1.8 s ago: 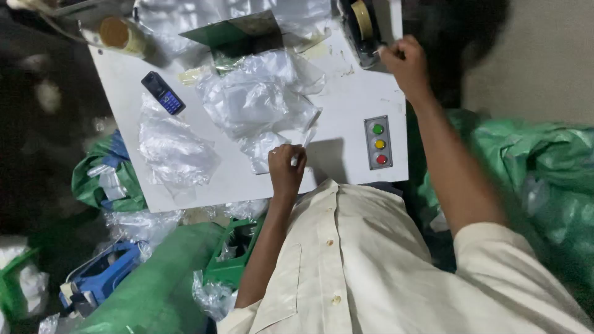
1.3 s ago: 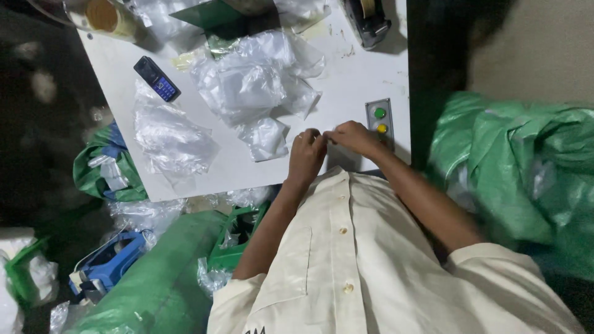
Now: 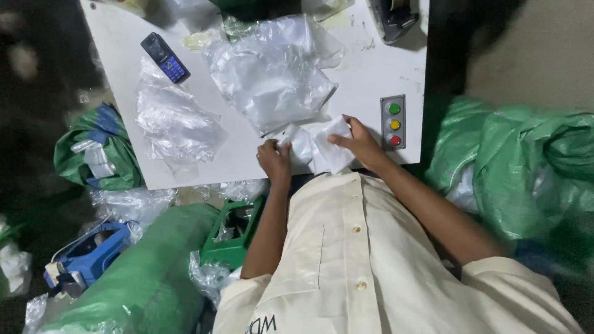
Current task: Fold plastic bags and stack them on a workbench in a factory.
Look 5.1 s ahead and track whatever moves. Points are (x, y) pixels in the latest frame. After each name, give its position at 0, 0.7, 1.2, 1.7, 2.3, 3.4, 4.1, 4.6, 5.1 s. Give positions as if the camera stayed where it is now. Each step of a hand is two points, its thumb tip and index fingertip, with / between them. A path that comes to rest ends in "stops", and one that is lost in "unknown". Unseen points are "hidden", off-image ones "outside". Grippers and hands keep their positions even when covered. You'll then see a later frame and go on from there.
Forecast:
bundle of clear plastic bags: hidden hidden outside outside (385, 43) (334, 154) (302, 119) (302, 123) (278, 119)
bundle of clear plastic bags: hidden hidden outside outside (354, 97) (337, 99) stops
left hand: (289, 143)/(277, 142) (261, 83)/(265, 82) (171, 0)/(180, 19) outside (345, 108)/(326, 94) (329, 167)/(318, 157) (252, 120)/(254, 120) (183, 130)/(189, 137) (199, 129)/(198, 131)
right hand: (331, 137)/(337, 119) (565, 170)/(574, 168) (350, 1)/(352, 1) outside (403, 60)/(418, 49) (357, 126)/(338, 140) (294, 129)/(300, 119) (289, 129)/(301, 119) (276, 126)/(283, 117)

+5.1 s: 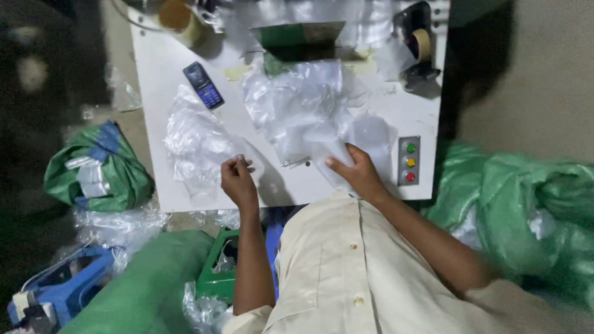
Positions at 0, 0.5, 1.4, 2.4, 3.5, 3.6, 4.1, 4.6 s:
bundle of clear plastic bags: (329, 155) (323, 160) (331, 148) (321, 163) (318, 158) (324, 167) (331, 154) (300, 125)
left hand: (241, 159)/(239, 160) (293, 149)/(287, 154) (293, 147)/(298, 155) (302, 138)/(311, 145) (332, 169)/(330, 167) (330, 167)/(327, 164) (333, 174)/(332, 161) (327, 154)/(325, 155)
right hand: (325, 161)/(332, 153) (317, 165)/(321, 155) (327, 156)/(336, 149) (324, 173)/(317, 164) (331, 170)/(333, 179) (335, 166)/(334, 172) (332, 155)/(331, 151) (392, 143)/(400, 135)

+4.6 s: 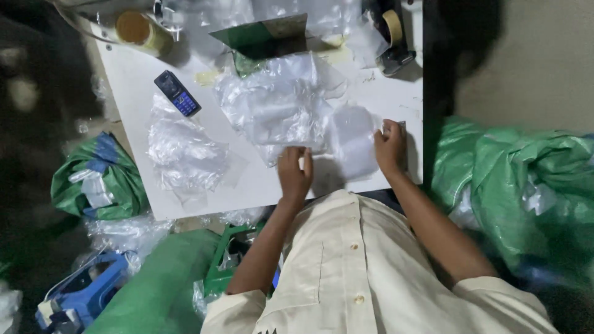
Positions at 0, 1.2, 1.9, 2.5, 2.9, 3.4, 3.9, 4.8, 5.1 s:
bundle of clear plastic bags: (353, 137) (320, 156) (295, 150) (283, 168) (299, 168) (332, 164) (334, 144) (352, 146) (351, 146)
left hand: (308, 150)/(306, 151) (319, 158)/(308, 156) (212, 179)/(216, 180) (275, 164)/(281, 168) (277, 150)/(283, 156) (321, 158)/(321, 161) (359, 151)/(355, 149) (344, 156)/(344, 148) (343, 148)/(339, 137)
right hand: (377, 130)/(385, 121) (323, 157)/(323, 155) (293, 156)/(300, 148) (277, 177)/(283, 167) (293, 169)/(295, 162) (324, 173)/(327, 158) (355, 161)/(346, 162) (358, 146)/(357, 140) (350, 181)/(350, 165)

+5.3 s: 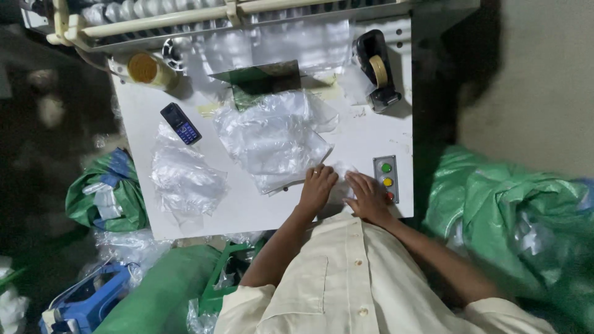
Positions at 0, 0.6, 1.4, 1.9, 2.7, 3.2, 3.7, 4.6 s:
black tape dispenser: (377, 71) (377, 71) (377, 71) (377, 71) (377, 71) (377, 71) (366, 48) (365, 57)
bundle of clear plastic bags: (278, 151) (278, 151) (278, 151) (278, 151) (278, 151) (278, 151) (278, 151) (327, 170)
bundle of clear plastic bags: (341, 184) (330, 204) (333, 174) (340, 179) (510, 191) hidden hidden hidden
left hand: (336, 183)/(334, 179) (324, 201)/(320, 197) (332, 186)/(333, 186) (341, 190)/(339, 193) (322, 178)/(319, 177) (281, 160)/(282, 139) (310, 173)/(304, 153) (320, 173)/(314, 159)
right hand: (342, 198)/(344, 176) (334, 200)/(338, 195) (383, 84)/(392, 90) (377, 131)/(375, 140) (496, 210)/(514, 207) (403, 145)/(421, 136) (365, 77)/(386, 54) (342, 181)/(348, 181)

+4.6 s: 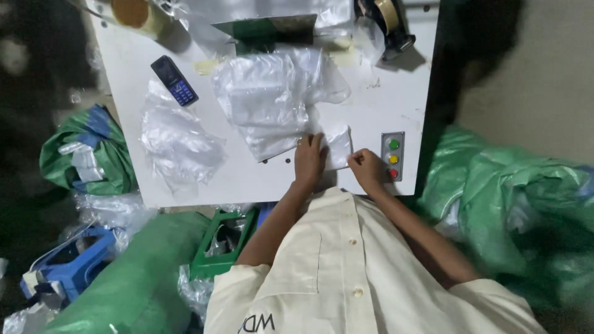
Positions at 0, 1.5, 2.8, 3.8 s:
bundle of clear plastic bags: (334, 147) (342, 149) (333, 122) (333, 122)
bundle of clear plastic bags: hidden hidden outside (305, 4)
bundle of clear plastic bags: hidden hidden outside (228, 6)
left hand: (326, 149)/(322, 134) (327, 157)/(327, 140) (245, 76)/(247, 75) (227, 15)/(218, 26)
right hand: (347, 158)/(353, 159) (337, 175)/(336, 159) (342, 78)/(360, 62) (319, 17)/(340, 16)

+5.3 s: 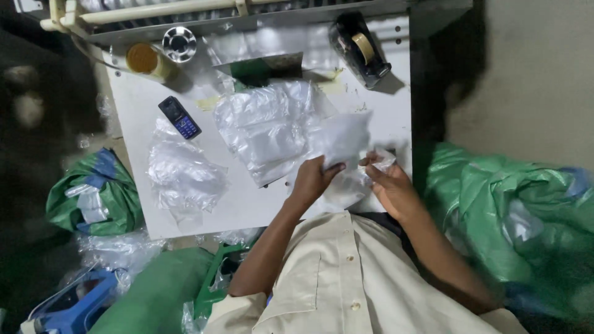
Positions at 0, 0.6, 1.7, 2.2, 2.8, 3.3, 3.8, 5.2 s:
bundle of clear plastic bags: (342, 139) (338, 189) (319, 177) (292, 187) (292, 187) (273, 196) (293, 198) (365, 141)
bundle of clear plastic bags: (343, 184) (335, 205) (306, 211) (306, 211) (306, 211) (306, 211) (306, 211) (313, 181)
left hand: (341, 171)/(332, 164) (336, 224)/(331, 200) (301, 200)/(280, 186) (249, 186)/(249, 186) (215, 187)/(213, 185) (265, 187)/(266, 188) (279, 180)/(284, 188) (321, 183)/(309, 185)
right hand: (362, 164)/(362, 157) (367, 169)/(349, 173) (315, 193)/(319, 189) (287, 198)/(288, 187) (290, 189)/(297, 179) (276, 199)/(278, 186) (304, 202)/(292, 194) (317, 189)/(320, 177)

